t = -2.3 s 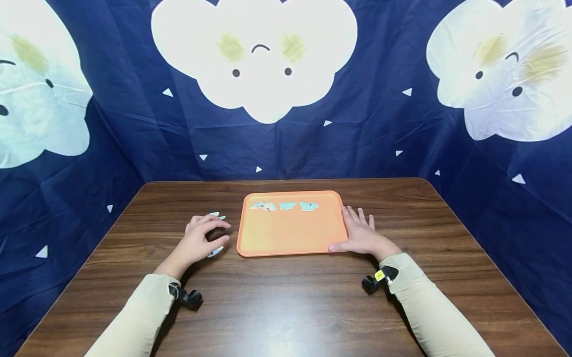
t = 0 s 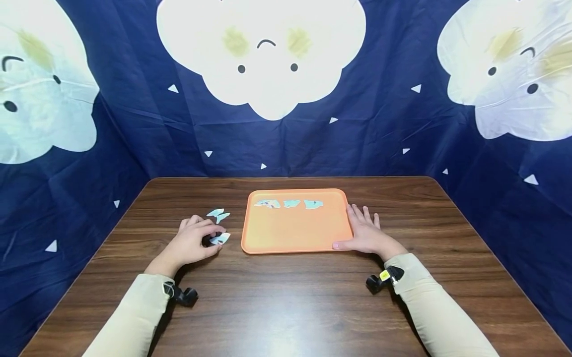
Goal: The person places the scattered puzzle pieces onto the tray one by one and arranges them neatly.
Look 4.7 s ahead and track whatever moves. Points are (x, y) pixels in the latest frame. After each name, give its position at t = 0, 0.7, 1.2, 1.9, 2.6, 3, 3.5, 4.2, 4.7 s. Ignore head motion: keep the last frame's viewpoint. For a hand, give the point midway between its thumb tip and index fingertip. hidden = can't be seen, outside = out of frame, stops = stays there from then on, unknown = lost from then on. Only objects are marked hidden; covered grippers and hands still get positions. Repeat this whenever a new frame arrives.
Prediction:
light blue puzzle piece with white corner and dark mark: (220, 238) (233, 231) (252, 218) (275, 210) (299, 210) (310, 208) (319, 207) (331, 207) (332, 209)
left hand: (215, 240) (226, 233) (246, 221) (269, 214) (294, 213) (303, 212) (315, 210) (325, 212) (326, 212)

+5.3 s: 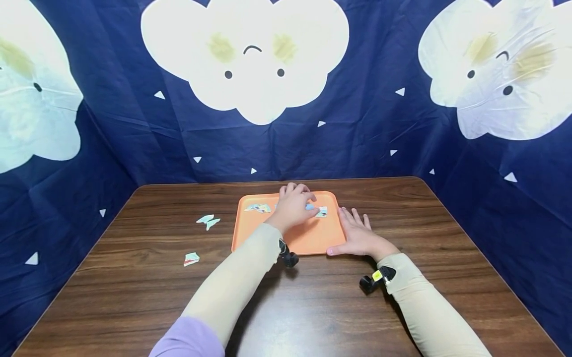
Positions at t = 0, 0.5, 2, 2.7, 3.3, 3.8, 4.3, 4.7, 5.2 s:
small light blue four-sided puzzle piece: (206, 218) (206, 218) (206, 218) (200, 222) (197, 222) (196, 224) (195, 224) (195, 223) (207, 223)
left hand: (310, 207) (285, 203) (209, 221) (198, 222) (191, 222) (188, 224) (190, 226) (188, 224) (205, 225)

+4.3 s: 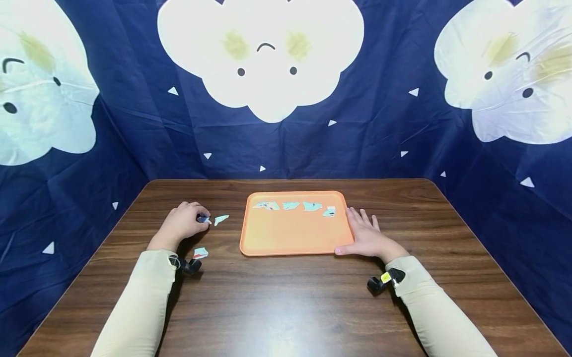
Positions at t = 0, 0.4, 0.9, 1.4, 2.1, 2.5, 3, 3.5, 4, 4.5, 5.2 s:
small light blue four-sided puzzle piece: (205, 219) (204, 218) (216, 219) (237, 216) (256, 218) (264, 219) stops
left hand: (199, 221) (197, 219) (214, 220) (232, 219) (254, 221) (261, 221) (261, 222) (260, 221) (226, 211) (214, 218) (211, 221)

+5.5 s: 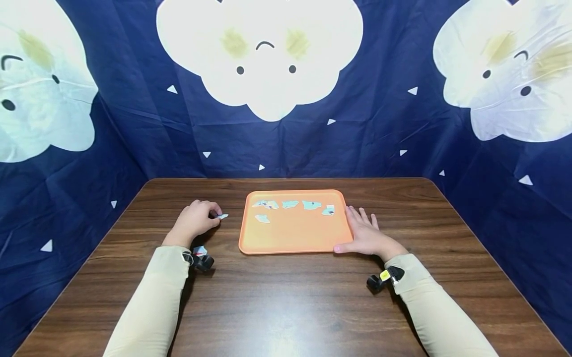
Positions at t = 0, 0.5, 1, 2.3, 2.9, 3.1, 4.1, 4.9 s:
light blue triangular puzzle piece: (223, 216) (232, 212) (244, 211) (279, 217) stops
left hand: (210, 219) (220, 213) (235, 212) (268, 217) (272, 220) (272, 220) (272, 218) (218, 230)

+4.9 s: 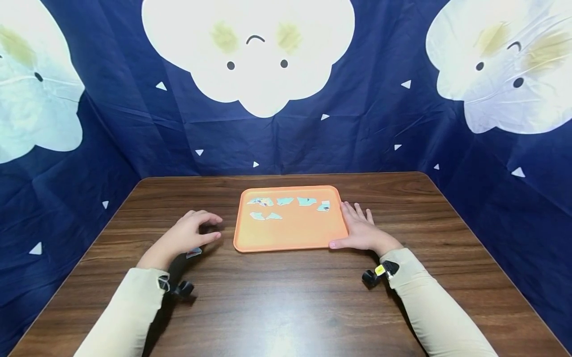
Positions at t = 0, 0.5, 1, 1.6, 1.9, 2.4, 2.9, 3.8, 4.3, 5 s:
light blue puzzle piece with red stripe: (194, 253) (194, 253) (194, 250) (196, 245) (204, 239) (220, 228) (240, 220) (261, 211) (278, 209) (292, 213)
left hand: (212, 228) (193, 246) (185, 253) (187, 247) (195, 240) (213, 229) (232, 223) (254, 213) (271, 209) (284, 217)

